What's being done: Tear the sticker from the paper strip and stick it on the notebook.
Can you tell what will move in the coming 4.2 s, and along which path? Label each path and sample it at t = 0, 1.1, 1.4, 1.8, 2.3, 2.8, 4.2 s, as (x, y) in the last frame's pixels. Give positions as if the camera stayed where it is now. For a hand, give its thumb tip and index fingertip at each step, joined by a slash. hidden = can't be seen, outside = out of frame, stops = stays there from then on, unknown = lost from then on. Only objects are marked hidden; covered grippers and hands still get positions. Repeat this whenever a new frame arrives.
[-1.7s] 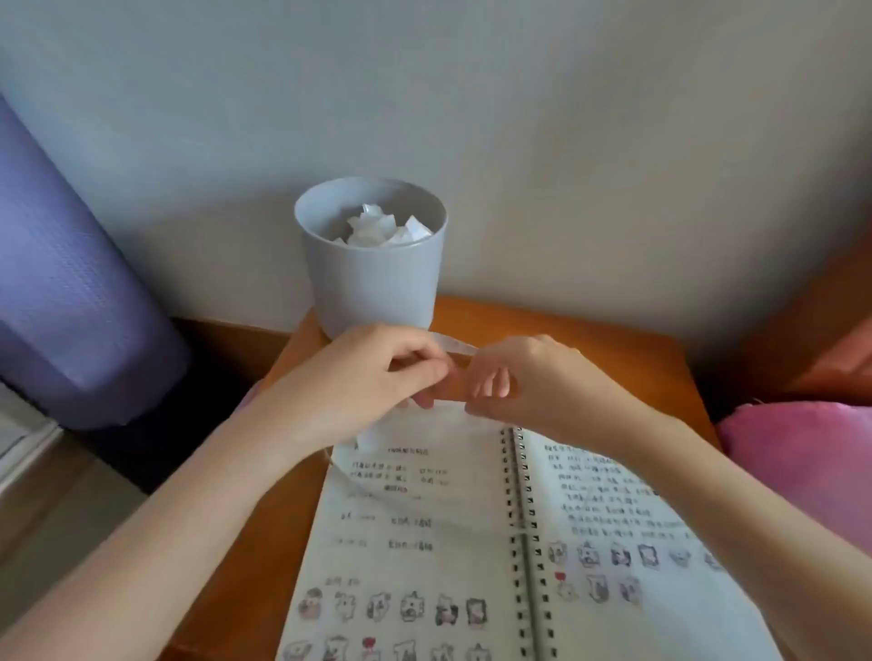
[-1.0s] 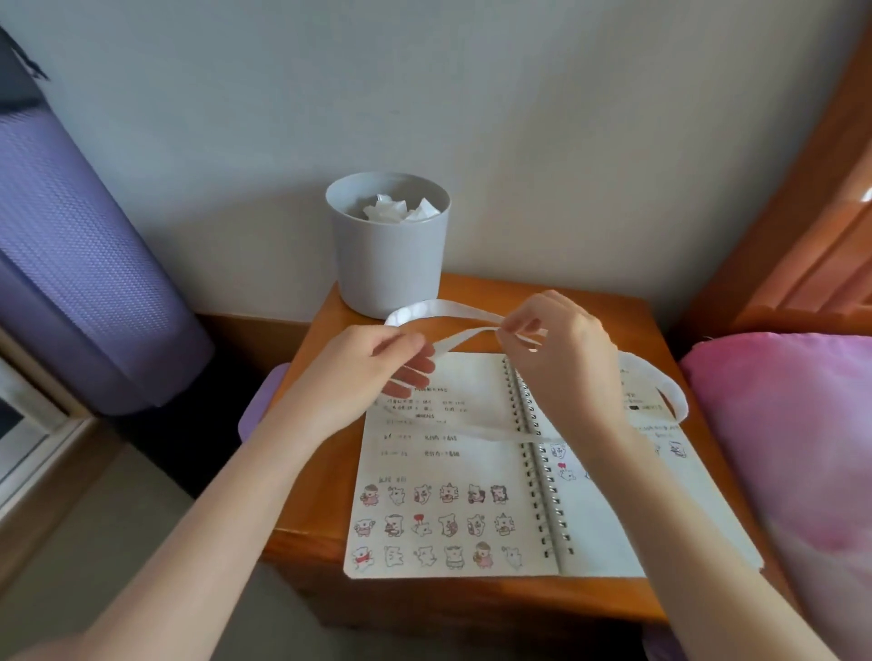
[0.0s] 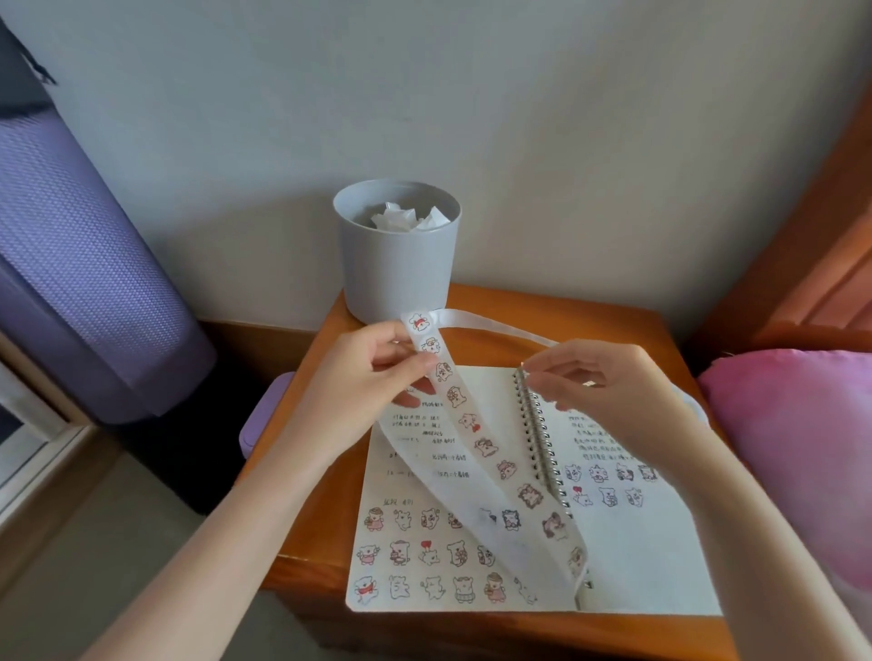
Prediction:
long white sticker paper strip: (456, 497) (458, 531) (458, 528) (460, 536) (455, 562) (445, 558) (431, 556)
round cartoon animal sticker: hidden hidden hidden (529, 309) (529, 300) (487, 319) (508, 343)
round sticker with dark square cartoon: hidden hidden hidden (523, 336) (520, 324) (485, 347) hidden
round cartoon face sticker: hidden hidden hidden hidden (504, 347) (481, 375) (496, 389)
round cartoon bear sticker: hidden hidden hidden hidden (486, 365) (482, 398) (492, 408)
left hand: (436, 355)/(441, 348) (485, 356)/(506, 303) (494, 365)/(517, 323) (496, 378)/(510, 368) (496, 336)/(491, 302) (491, 337)/(493, 325) (514, 354)/(526, 339)
right hand: (525, 379)/(520, 370) (537, 352)/(526, 351) (519, 358)/(501, 349) (525, 349)/(530, 333) (517, 338)/(506, 317) (515, 334)/(515, 327) (516, 342)/(517, 341)

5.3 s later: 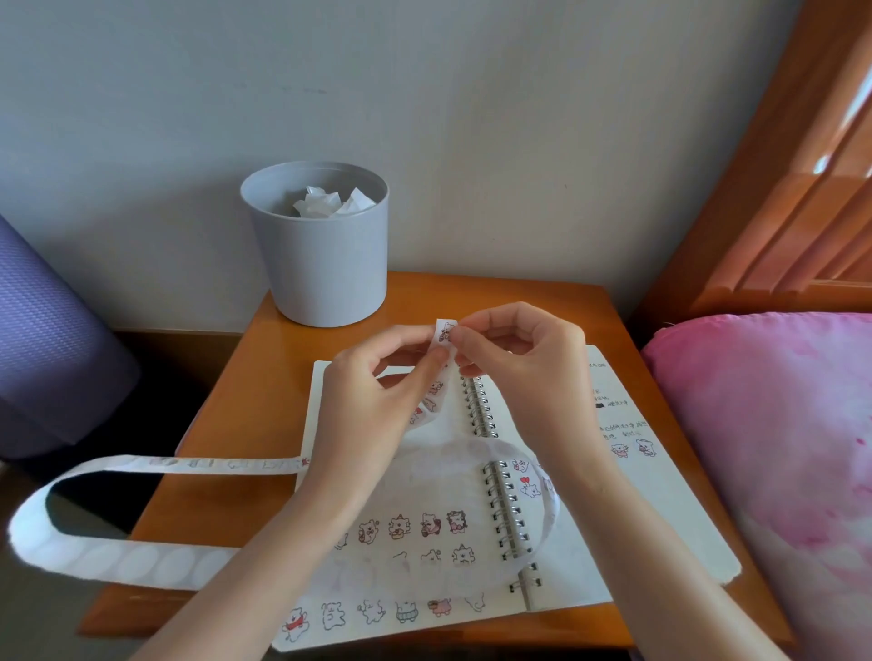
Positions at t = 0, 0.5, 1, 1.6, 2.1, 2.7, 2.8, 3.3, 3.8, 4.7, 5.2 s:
long white sticker paper strip: (375, 578) (376, 577) (366, 576) (363, 575) (363, 574) (357, 579) (358, 580) (354, 581) (371, 578) (384, 575) (385, 575)
round cartoon animal sticker: (446, 334) (443, 332) (441, 329) (453, 339) (477, 334) (505, 330) (506, 337) (519, 353) (606, 438) (615, 478) (614, 480)
round cartoon face sticker: (435, 387) (438, 388) (442, 384) (440, 378) hidden hidden hidden hidden hidden (459, 420) (458, 420)
left hand: (450, 347)/(457, 332) (445, 350)/(450, 333) (446, 342)/(451, 329) (459, 352)/(468, 336) (460, 353)/(469, 339) (457, 358)/(467, 349) (458, 361)/(468, 350) (467, 374)/(475, 364) (477, 388)/(484, 379) (470, 384)/(478, 377) (471, 385)/(476, 379)
right hand: (453, 331)/(459, 331) (452, 332)/(457, 330) (455, 331)/(448, 322) (460, 344)/(452, 338) (475, 324)/(467, 320) (512, 331)/(514, 309) (514, 339)/(523, 303) (527, 353)/(524, 350) (601, 428)/(596, 432) (609, 458)/(611, 458) (603, 460)/(609, 461)

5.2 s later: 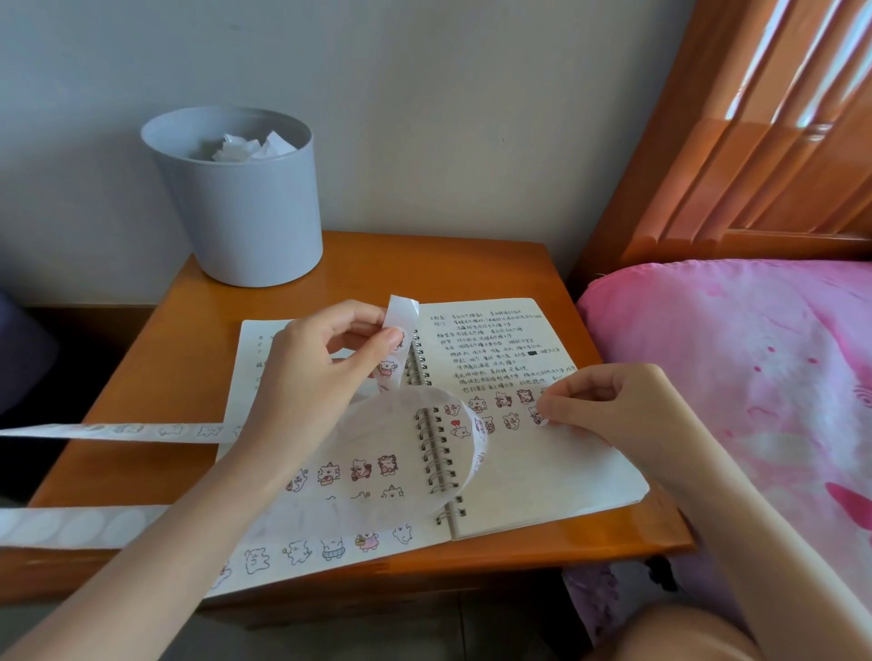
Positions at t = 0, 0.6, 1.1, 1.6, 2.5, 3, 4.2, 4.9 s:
long white sticker paper strip: (313, 519) (313, 520) (320, 522) (320, 520) (321, 520) (322, 520) (304, 562) (310, 560)
round sticker with dark square cartoon: (402, 338) (403, 338) (416, 340) (418, 340) (432, 342) (425, 353) (561, 391) (566, 410)
round cartoon face sticker: (387, 367) (389, 367) (405, 369) (415, 369) (426, 369) (429, 383) (410, 397) (413, 403)
left hand: (399, 331)/(405, 326) (400, 332)/(409, 325) (414, 333)/(423, 326) (419, 330)/(420, 317) (434, 338)/(442, 329) (423, 321)/(441, 329) (405, 336)/(420, 356) (410, 344)/(421, 368)
right hand: (531, 400)/(535, 399) (530, 408)/(543, 390) (542, 373)/(544, 371) (425, 336)/(420, 325) (441, 341)/(434, 330) (437, 346)/(432, 340) (548, 378)/(542, 390) (558, 398)/(563, 402)

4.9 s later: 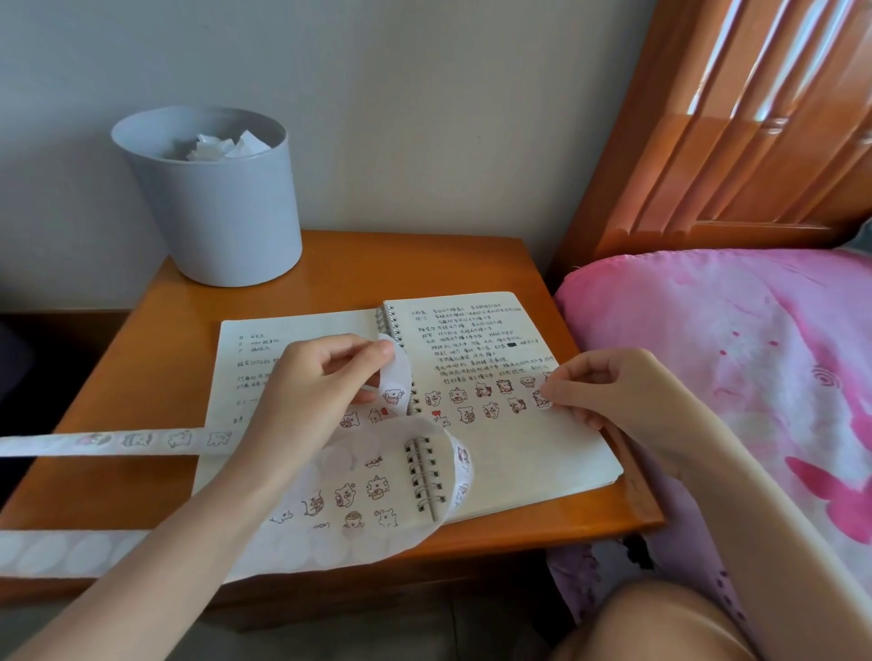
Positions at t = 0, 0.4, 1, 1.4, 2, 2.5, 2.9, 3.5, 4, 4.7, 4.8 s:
long white sticker paper strip: (293, 552) (291, 553) (291, 551) (295, 553) (312, 553) (315, 552) (316, 552) (317, 553) (298, 559) stops
round cartoon face sticker: (392, 395) (392, 395) (393, 395) (405, 387) (429, 371) (435, 365) (438, 367) (434, 374) (464, 368) (565, 394) (566, 395)
left hand: (388, 337)/(400, 361) (391, 338)/(403, 360) (390, 339)/(403, 358) (401, 326)/(418, 344) (407, 315)/(429, 333) (433, 354)/(445, 352) (435, 354)/(446, 349) (433, 351)/(448, 354) (415, 340)/(428, 352) (407, 342)/(420, 356) (405, 345)/(421, 355)
right hand: (535, 386)/(539, 390) (532, 387)/(537, 389) (541, 382)/(548, 378) (463, 356)/(466, 356) (435, 371)/(433, 361) (444, 366)/(442, 356) (445, 363)/(442, 350) (440, 372)/(438, 362) (465, 362)/(468, 361) (559, 382)/(558, 386) (560, 384)/(560, 387)

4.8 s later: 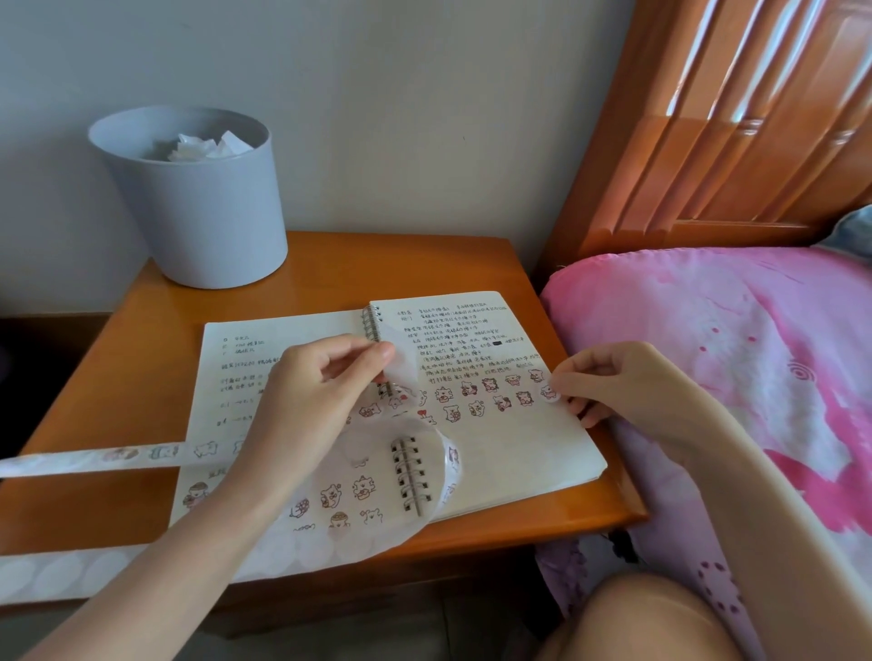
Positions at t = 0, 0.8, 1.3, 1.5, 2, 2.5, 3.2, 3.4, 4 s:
long white sticker paper strip: (279, 559) (279, 559) (280, 557) (282, 557) (228, 581) (155, 621) (299, 584) (323, 582) (327, 584)
round cartoon bear sticker: hidden hidden hidden hidden (371, 311) (338, 296) (343, 310) (343, 312) (340, 328)
round cartoon sticker with red heart: hidden hidden hidden hidden (366, 337) (331, 320) (347, 342) (348, 343) (346, 358)
left hand: (390, 345)/(406, 355) (391, 348)/(407, 355) (392, 343)/(405, 349) (392, 337)/(406, 345) (339, 275)/(377, 286) (348, 317)/(346, 296) (347, 316)/(357, 307) (351, 324)/(358, 306) (342, 305)/(361, 317)
right hand: (545, 382)/(545, 385) (539, 386)/(548, 379) (546, 370)/(551, 366) (508, 339)/(507, 339) (376, 310)/(377, 302) (345, 293)/(378, 267) (358, 307)/(358, 297) (359, 310)/(359, 299) (353, 324)/(355, 316)

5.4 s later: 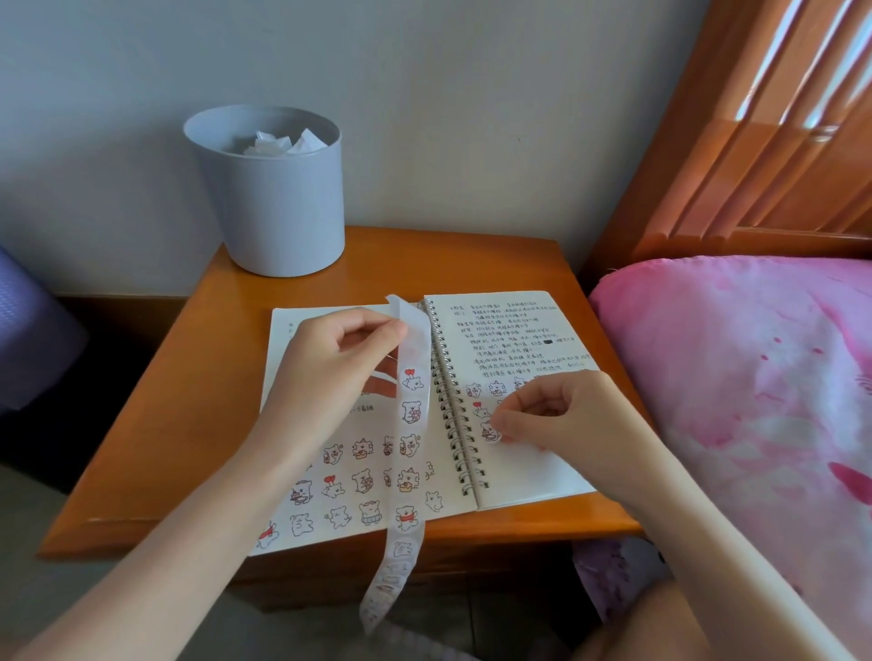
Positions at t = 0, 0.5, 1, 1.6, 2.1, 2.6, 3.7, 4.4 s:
long white sticker paper strip: (392, 572) (394, 572) (408, 571) (443, 563) (454, 564) (445, 558) stops
round cartoon sticker with red heart: (411, 380) (414, 380) (428, 381) (448, 383) (455, 383) (459, 386) (517, 426) (516, 429)
left hand: (401, 319)/(416, 325) (405, 320)/(420, 323) (414, 322)/(430, 324) (432, 321)/(446, 334) (451, 364)/(467, 373) (457, 362)/(469, 373) (433, 361)/(447, 375) (434, 364)/(448, 378)
right hand: (487, 418)/(490, 420) (484, 420)/(490, 425) (497, 376)/(500, 375) (459, 384)/(460, 370) (466, 380)/(462, 366) (468, 380)/(462, 370) (515, 410)/(515, 412) (511, 415)/(516, 417)

